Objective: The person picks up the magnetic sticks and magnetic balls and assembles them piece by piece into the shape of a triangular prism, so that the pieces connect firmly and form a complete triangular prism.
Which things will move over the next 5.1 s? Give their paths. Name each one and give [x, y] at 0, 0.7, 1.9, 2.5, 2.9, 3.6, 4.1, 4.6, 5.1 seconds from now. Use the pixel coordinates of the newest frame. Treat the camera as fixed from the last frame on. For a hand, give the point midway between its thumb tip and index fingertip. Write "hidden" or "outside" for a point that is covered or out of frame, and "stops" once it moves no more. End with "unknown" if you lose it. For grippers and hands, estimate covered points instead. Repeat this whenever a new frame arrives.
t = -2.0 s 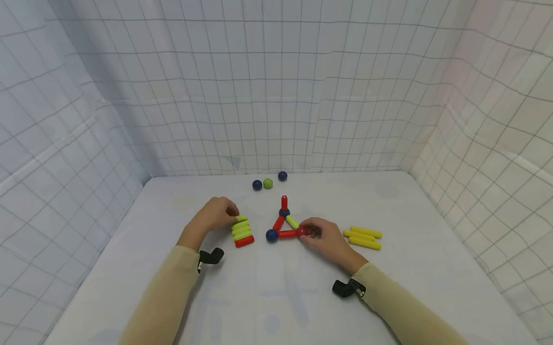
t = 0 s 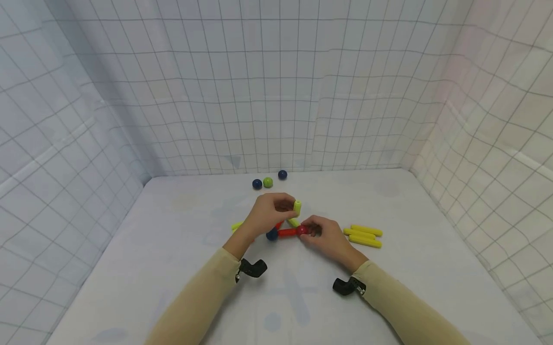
short lime green magnetic stick: [297, 208] [302, 219] stops
left hand: [289, 208] [293, 220] [295, 222] [291, 218] [262, 194] [230, 201] [231, 214] [233, 221] [230, 221]

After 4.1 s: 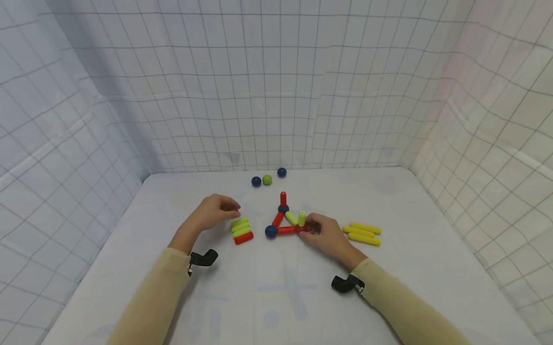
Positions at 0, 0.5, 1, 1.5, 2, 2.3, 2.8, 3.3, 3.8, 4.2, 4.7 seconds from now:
short lime green magnetic stick: [239, 221] [241, 221] [238, 220] [237, 213] [252, 205] [260, 207] [266, 214] [269, 219] stops
left hand: [230, 211] [232, 218] [229, 219] [229, 213] [244, 204] [251, 207] [258, 213] [261, 218] stops

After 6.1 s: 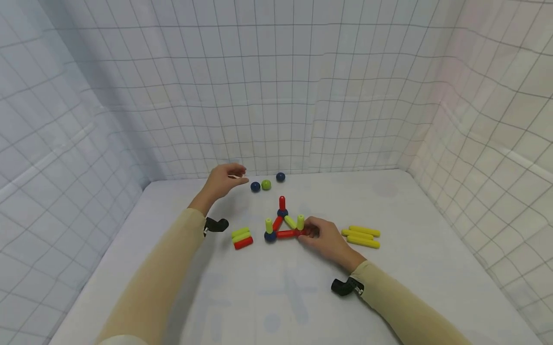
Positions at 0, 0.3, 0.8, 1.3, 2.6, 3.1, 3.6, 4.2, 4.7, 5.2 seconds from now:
dark blue magnetic ball: [255, 187] [255, 187] [255, 187] [255, 186] [259, 180] [270, 182] [279, 188] [282, 193] stops
left hand: [238, 175] [240, 173] [244, 182] [246, 185] [250, 180] [262, 181] [270, 188] [273, 194] stops

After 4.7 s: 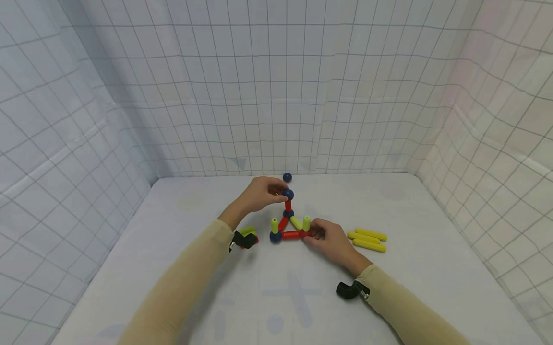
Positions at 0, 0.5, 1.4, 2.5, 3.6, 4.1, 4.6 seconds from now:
lime green magnetic ball: [273, 184] [273, 184] [273, 184] [273, 184] [269, 185] [263, 176] [267, 193]
left hand: [279, 194] [279, 193] [248, 155] [265, 179] [261, 184] [255, 177] [257, 193]

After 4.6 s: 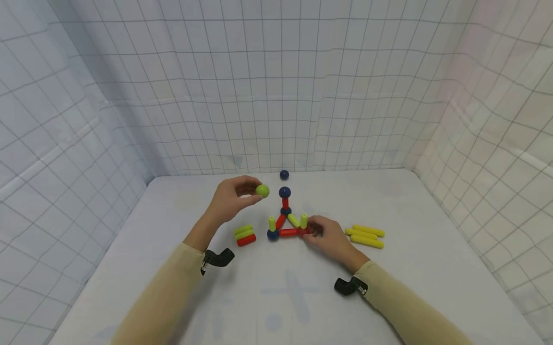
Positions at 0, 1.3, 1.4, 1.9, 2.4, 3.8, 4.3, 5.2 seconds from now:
lime green magnetic ball: [263, 191] [268, 218] stops
left hand: [253, 191] [262, 214] [264, 217] [266, 234] [266, 235] [262, 238] stops
right hand: [295, 231] [295, 231] [295, 231] [295, 233] [295, 235] [292, 169] [284, 167] [276, 176]

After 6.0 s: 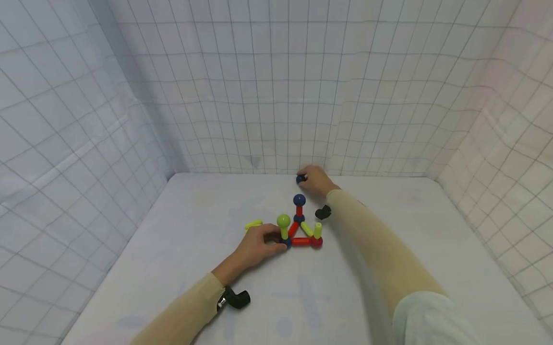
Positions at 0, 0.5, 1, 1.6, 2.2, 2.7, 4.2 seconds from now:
dark blue magnetic ball: [301, 178] [305, 173] [312, 174] [314, 193] [320, 212] [320, 219] [321, 219]
right hand: [290, 180] [295, 174] [302, 173] [303, 192] [309, 211] [309, 220] [357, 204]

